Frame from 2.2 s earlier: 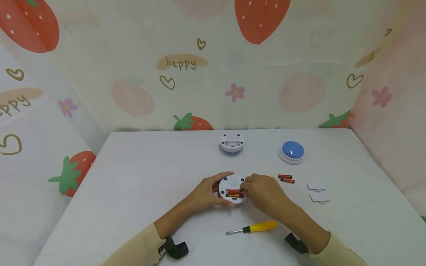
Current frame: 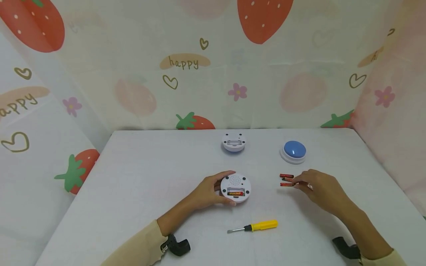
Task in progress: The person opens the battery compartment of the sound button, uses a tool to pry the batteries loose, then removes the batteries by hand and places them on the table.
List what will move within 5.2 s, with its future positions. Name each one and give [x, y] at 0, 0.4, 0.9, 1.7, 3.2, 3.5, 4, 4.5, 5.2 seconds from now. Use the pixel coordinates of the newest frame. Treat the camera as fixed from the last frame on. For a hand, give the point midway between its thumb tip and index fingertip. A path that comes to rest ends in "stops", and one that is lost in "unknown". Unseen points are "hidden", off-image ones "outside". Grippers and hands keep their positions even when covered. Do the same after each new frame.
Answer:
red and black battery: [236, 194] [236, 194] [236, 194] [236, 194] [236, 194] [236, 194] [235, 193] [236, 193] [244, 192]
right hand: [286, 183] [289, 182] [290, 184] [286, 184] [245, 190] [240, 188] [236, 190] [236, 190] [245, 190]

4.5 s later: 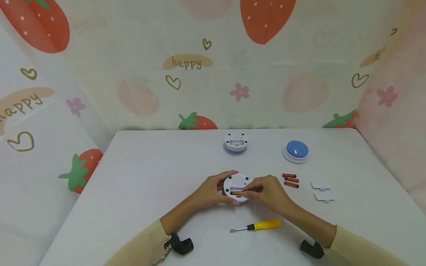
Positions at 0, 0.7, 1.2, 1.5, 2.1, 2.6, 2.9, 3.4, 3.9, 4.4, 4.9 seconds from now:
red and black battery: [239, 193] [247, 191] [266, 194] [276, 195] [290, 191] [292, 190] [293, 189] [292, 188] [294, 189] stops
right hand: [239, 189] [248, 189] [265, 192] [274, 192] [288, 189] [289, 188] [289, 187] [285, 183] [258, 185] [244, 185] [239, 181]

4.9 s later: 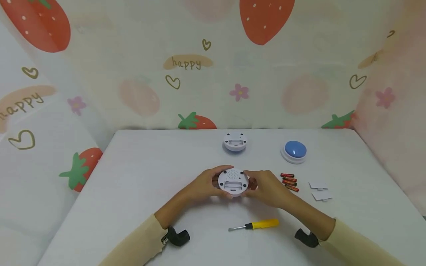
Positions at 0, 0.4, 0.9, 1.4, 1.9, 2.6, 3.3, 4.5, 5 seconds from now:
white and pink sound button: [233, 182] [220, 165] [200, 148] stops
left hand: [229, 178] [216, 162] [199, 147] [195, 144] [194, 140] [247, 136] [277, 147] [279, 153] [276, 151]
right hand: [238, 180] [225, 165] [208, 150] [204, 148] [209, 146] [258, 140] [296, 138] [286, 150] [283, 151]

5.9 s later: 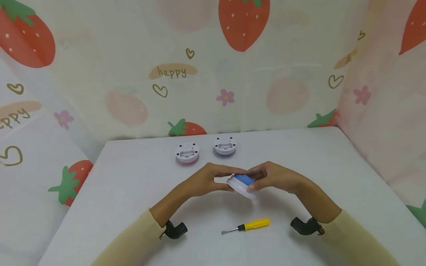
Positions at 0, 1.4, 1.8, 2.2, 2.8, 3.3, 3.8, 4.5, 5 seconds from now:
white and blue sound button: [242, 185] [229, 190] [229, 185] [227, 190] [228, 189] [225, 189] stops
left hand: [235, 179] [222, 179] [223, 184] [224, 188] [223, 186] [224, 187] [223, 186] [223, 187] [224, 190]
right hand: [241, 178] [231, 183] [231, 181] [231, 182] [233, 183] [230, 182] [233, 175] [225, 192] [232, 193]

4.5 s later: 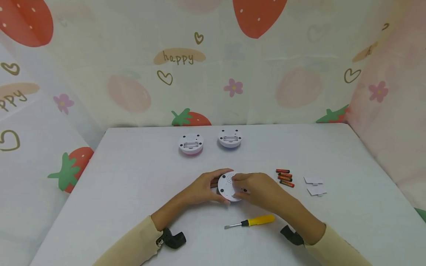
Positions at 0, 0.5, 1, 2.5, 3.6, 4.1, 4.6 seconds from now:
right hand: [230, 187] [236, 188] [231, 190] [240, 190] [234, 190] stops

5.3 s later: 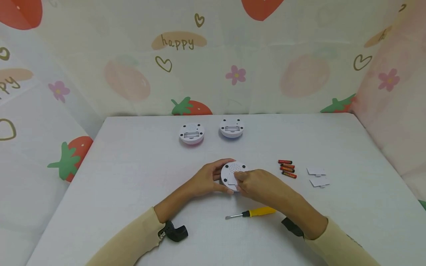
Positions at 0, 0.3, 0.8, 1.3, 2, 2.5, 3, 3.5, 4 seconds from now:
white battery cover: [234, 182] [233, 182] [233, 181] [232, 181] [231, 181] [231, 181] [231, 179] [239, 176] [282, 180]
right hand: [233, 184] [232, 182] [233, 183] [235, 182] [234, 181] [234, 181] [235, 180] [246, 177] [282, 182]

